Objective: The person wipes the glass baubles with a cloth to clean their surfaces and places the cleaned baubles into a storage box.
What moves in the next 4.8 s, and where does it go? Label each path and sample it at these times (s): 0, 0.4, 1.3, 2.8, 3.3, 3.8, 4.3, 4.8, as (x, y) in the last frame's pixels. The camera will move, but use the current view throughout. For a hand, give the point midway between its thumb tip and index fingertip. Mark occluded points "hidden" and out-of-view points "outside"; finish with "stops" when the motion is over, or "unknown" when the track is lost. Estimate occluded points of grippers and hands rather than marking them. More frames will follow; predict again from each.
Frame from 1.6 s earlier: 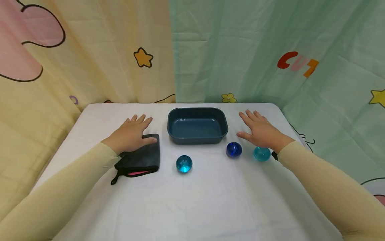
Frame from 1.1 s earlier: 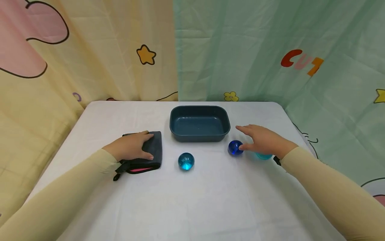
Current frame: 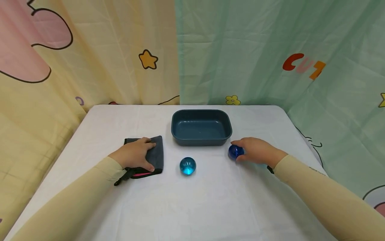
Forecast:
dark blue glass bauble: (236, 152) (236, 152) (236, 152) (235, 151) (211, 139) (205, 138) (203, 139) (200, 142)
dark grey and pink cloth: (144, 157) (144, 157) (143, 157) (141, 153) (175, 140) (192, 148) (191, 150) (192, 152)
left hand: (154, 157) (154, 157) (156, 152) (150, 142) (179, 131) (196, 135) (196, 138) (198, 143)
right hand: (234, 153) (233, 153) (234, 153) (232, 151) (208, 141) (205, 140) (203, 142) (200, 144)

